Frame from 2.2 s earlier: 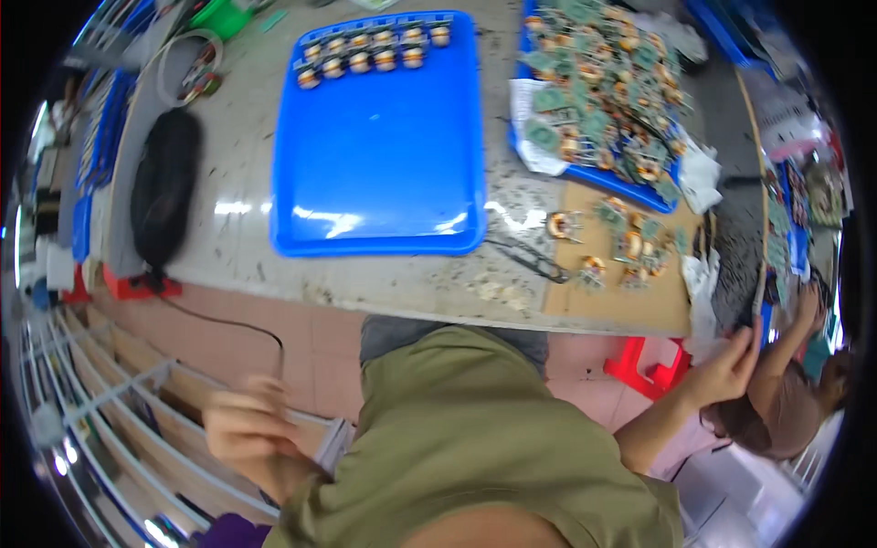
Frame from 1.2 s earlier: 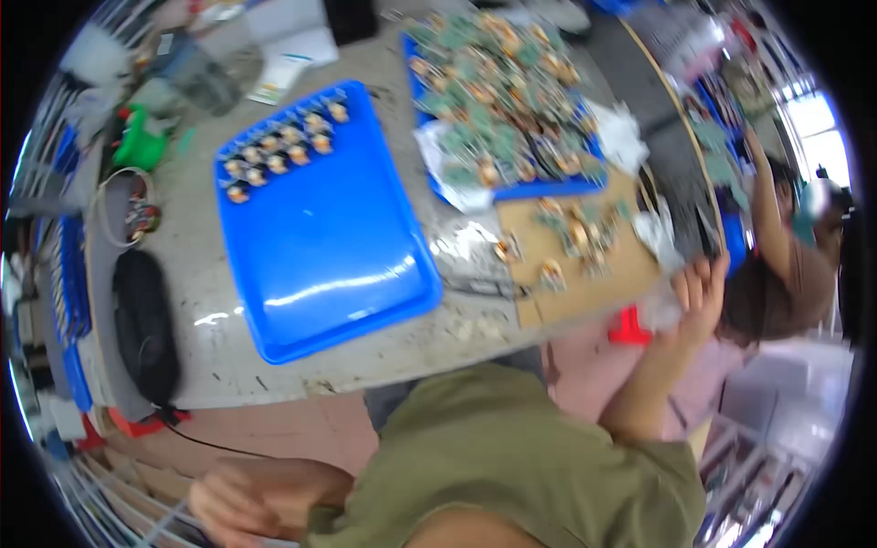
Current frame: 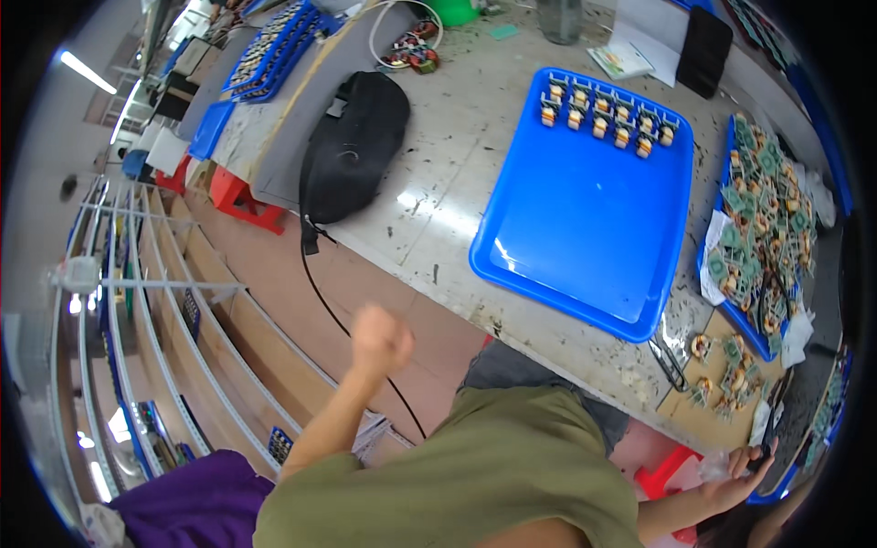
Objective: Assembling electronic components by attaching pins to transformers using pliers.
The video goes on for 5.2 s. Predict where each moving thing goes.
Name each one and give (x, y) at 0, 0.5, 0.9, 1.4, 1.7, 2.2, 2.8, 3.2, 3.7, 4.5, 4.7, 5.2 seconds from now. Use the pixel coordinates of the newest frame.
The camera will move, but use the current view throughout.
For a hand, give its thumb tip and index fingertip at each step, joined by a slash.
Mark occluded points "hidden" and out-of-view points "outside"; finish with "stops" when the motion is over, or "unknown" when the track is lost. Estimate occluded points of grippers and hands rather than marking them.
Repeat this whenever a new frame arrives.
black cone-shaped glue bag: (762, 449) (771, 440) (765, 447) (744, 437) (747, 429) (749, 381) (709, 405) (670, 404) (672, 403) (679, 414) stops
copper coil transformer with green pin board: (702, 347) (702, 347) (702, 347) (702, 347) (691, 341) (665, 296) (645, 315) (656, 336) (657, 346) (667, 354) stops
left hand: (404, 332)/(398, 335) (359, 157)/(366, 123) (343, 157)/(358, 123) (680, 353)/(705, 330) (672, 345)/(693, 329) (646, 313)/(655, 285) (633, 338)/(630, 311) (641, 367)/(632, 324) (645, 385)/(635, 329) (651, 394)/(644, 338) stops
right hand: (770, 458)/(774, 433) (784, 459)/(785, 437) (768, 459)/(781, 437) (743, 454)/(752, 434) (750, 445)/(758, 411) (749, 397)/(755, 359) (678, 422)/(723, 407) (623, 425)/(683, 410) (631, 416)/(680, 408) (631, 433)/(680, 427) stops

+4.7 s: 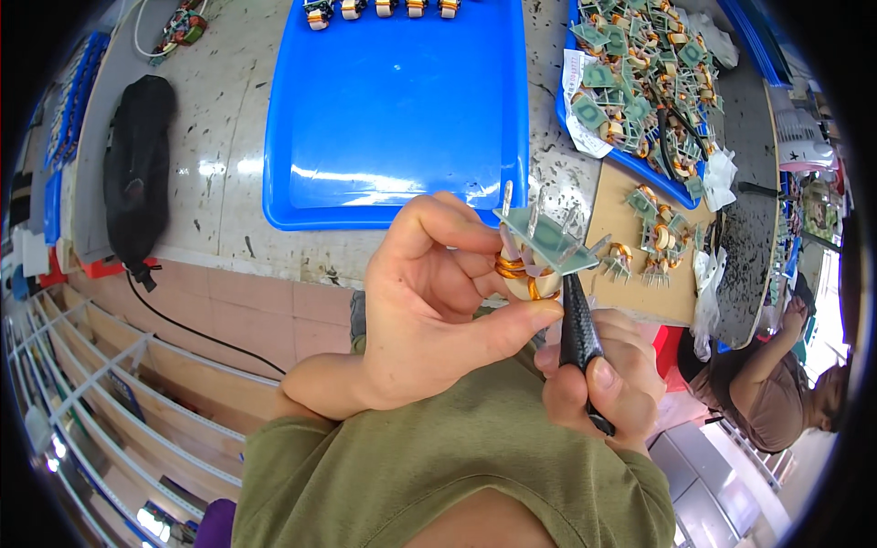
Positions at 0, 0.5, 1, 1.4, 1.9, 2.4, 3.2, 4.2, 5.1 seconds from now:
black cone-shaped glue bag: (580, 340) (589, 338) (581, 340) (583, 348) (572, 364) (583, 368) (588, 368) (596, 360) (594, 368)
copper coil transformer with green pin board: (539, 256) (537, 257) (562, 255) (580, 272) (577, 289) (581, 297) (585, 295) (576, 289) (579, 301)
left hand: (538, 321)/(490, 246) (532, 324)/(488, 244) (527, 287)/(524, 250) (528, 291)/(553, 250) (521, 296)/(560, 290) (523, 299)/(561, 303) (527, 304)/(561, 304) (521, 311)/(558, 270) (523, 317)/(558, 282)
right hand: (523, 373)/(592, 369) (526, 373)/(599, 369) (520, 380)/(598, 372) (522, 388)/(603, 378) (526, 401)/(597, 394) (530, 408)/(604, 399) (535, 407)/(607, 398) (544, 395)/(615, 392) (537, 402)/(608, 404)

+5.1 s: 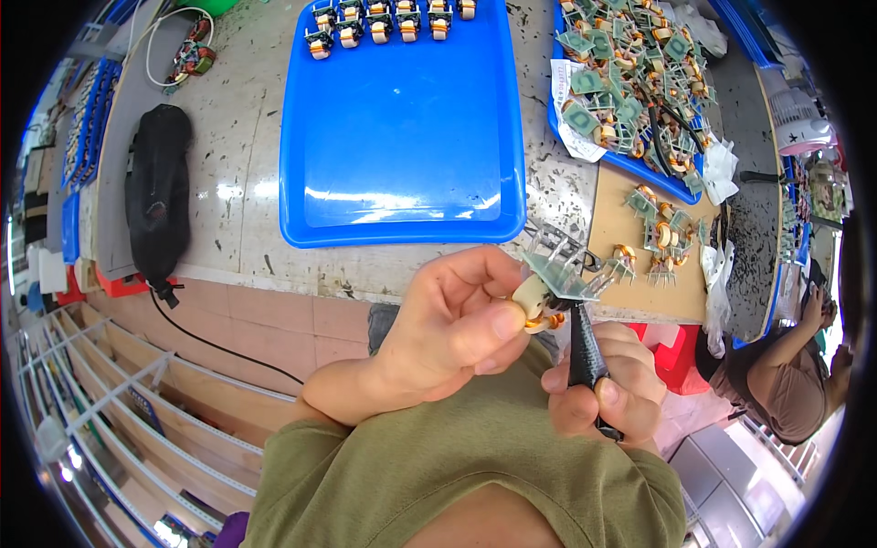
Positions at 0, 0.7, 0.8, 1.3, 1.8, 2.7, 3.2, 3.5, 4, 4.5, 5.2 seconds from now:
black cone-shaped glue bag: (585, 359) (575, 366) (575, 366) (587, 367) (583, 370) (593, 381) (586, 379) (663, 288) (664, 271) (693, 286) (588, 342)
copper coil transformer with green pin board: (548, 289) (549, 293) (548, 293) (549, 291) (543, 297) (542, 310) (554, 304) (562, 294) (579, 281) (569, 275) (559, 266)
left hand: (504, 308)/(548, 281) (503, 285)/(555, 304) (502, 287)/(555, 305) (504, 308)/(549, 292) (506, 332)/(526, 286) (505, 336)/(531, 311) (502, 295)/(551, 322) (507, 254)/(567, 312) (552, 313)/(535, 264) (551, 326)/(532, 263) (548, 310)/(527, 273)
right hand: (534, 396)/(598, 392) (534, 406)/(594, 396) (534, 405)/(594, 397) (540, 398)/(601, 399) (544, 400)/(607, 397) (551, 416)/(613, 407) (556, 419)/(617, 404) (629, 327)/(689, 283) (621, 285)/(664, 265) (750, 363)/(709, 289) (528, 381)/(606, 369)

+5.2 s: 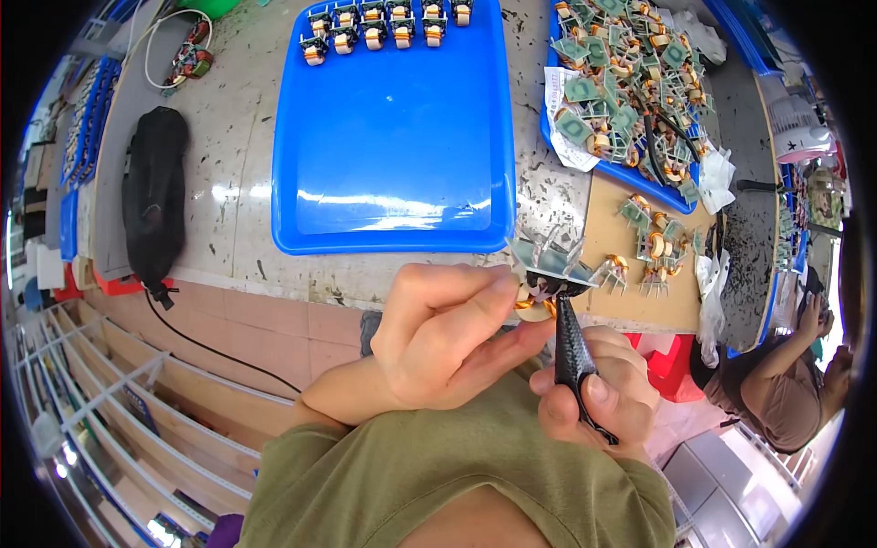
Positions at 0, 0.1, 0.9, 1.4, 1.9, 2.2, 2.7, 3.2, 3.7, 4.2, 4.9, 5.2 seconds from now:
black cone-shaped glue bag: (573, 358) (571, 356) (585, 369) (578, 349) (584, 352) (603, 340) (598, 375) (557, 339) (571, 342) (579, 351) (569, 351) (567, 354)
copper coil transformer with green pin board: (545, 281) (545, 281) (535, 267) (535, 278) (540, 279) (549, 257) (514, 239) (518, 270) (526, 272) (526, 278) (528, 278) (540, 281)
left hand: (534, 324)/(511, 288) (533, 324)/(511, 289) (533, 322)/(500, 260) (529, 338)/(492, 263) (536, 340)/(503, 267) (541, 318)/(512, 252) (498, 273)/(496, 256) (510, 318)/(473, 253) (518, 326)/(472, 251) (517, 339)/(474, 261) (518, 330)/(476, 254) (501, 303)/(535, 272)
right hand: (512, 394)/(588, 386) (511, 393)/(586, 384) (525, 427)/(600, 404) (518, 384)/(593, 373) (540, 382)/(598, 377) (609, 378)/(634, 358) (546, 435)/(628, 396) (505, 368)/(557, 367) (514, 373)/(572, 371) (523, 378)/(584, 383) (522, 377)/(579, 384) (515, 382)/(582, 389)

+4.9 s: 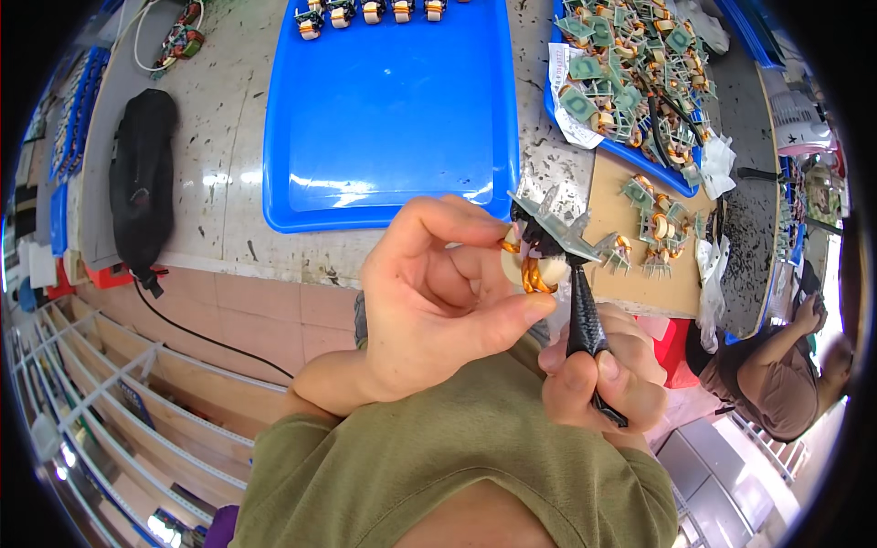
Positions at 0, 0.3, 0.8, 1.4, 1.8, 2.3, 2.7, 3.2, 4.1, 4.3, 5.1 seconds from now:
black cone-shaped glue bag: (585, 329) (584, 332) (581, 339) (589, 347) (589, 350) (589, 349) (589, 347) (584, 350) stops
copper coil transformer with green pin board: (543, 249) (555, 254) (553, 261) (566, 267) (568, 271) stops
left hand: (532, 307)/(488, 223) (516, 275)/(547, 245) (520, 286)/(552, 239) (525, 283)/(560, 259) (525, 282)/(563, 273) (521, 286)/(563, 276) (521, 280)/(561, 268) (519, 279)/(556, 256) (522, 290)/(558, 264) (521, 290)/(559, 267) (520, 298)/(555, 266)
right hand: (534, 357)/(598, 363) (527, 363)/(602, 369) (528, 365)/(600, 373) (534, 376)/(609, 381) (531, 381)/(607, 385) (535, 374)/(607, 383) (541, 369)/(608, 383) (536, 374)/(605, 381) (536, 379)/(606, 387) stops

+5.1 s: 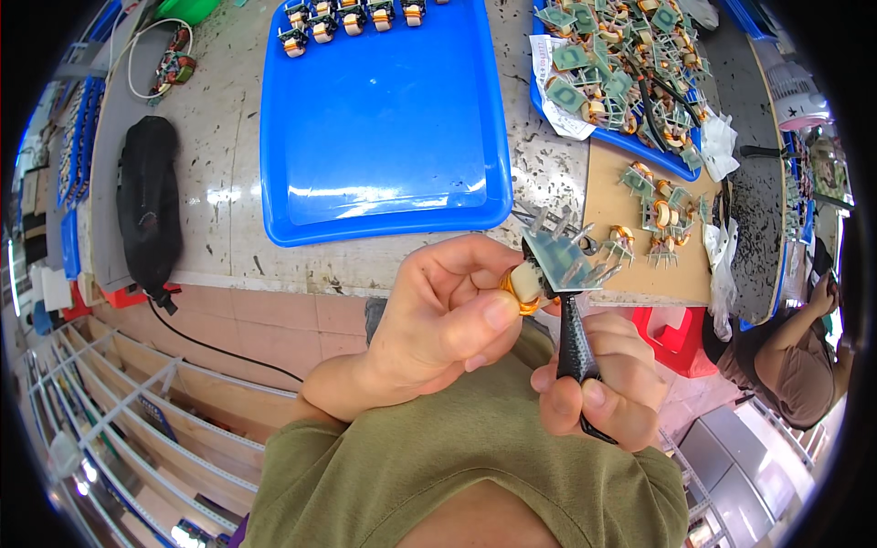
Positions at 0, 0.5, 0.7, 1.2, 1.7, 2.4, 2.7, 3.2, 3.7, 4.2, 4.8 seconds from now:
black cone-shaped glue bag: (575, 355) (579, 355) (585, 356) (593, 359) (598, 359) (667, 260) (671, 243) (705, 249) (608, 358) (581, 349) (579, 354)
copper coil transformer with green pin board: (543, 271) (539, 272) (540, 275) (542, 281) (540, 281) (572, 269) (578, 249) (555, 255) (534, 248) (532, 268) (530, 270)
left hand: (493, 301)/(542, 264) (492, 299)/(542, 269) (495, 303)/(538, 266) (500, 315)/(535, 272) (499, 312)/(535, 281) (513, 244)/(572, 282) (536, 270)/(533, 246) (545, 316)/(516, 238) (540, 289)/(486, 234) (534, 307)/(480, 268) (525, 300)/(484, 283)
right hand: (527, 384)/(592, 394) (534, 385)/(599, 391) (536, 382)/(602, 390) (541, 382)/(613, 393) (542, 388)/(618, 393) (637, 290)/(693, 254) (638, 245)/(683, 230) (776, 321)/(719, 230) (547, 408)/(626, 382) (520, 394)/(599, 377) (519, 400)/(596, 386)

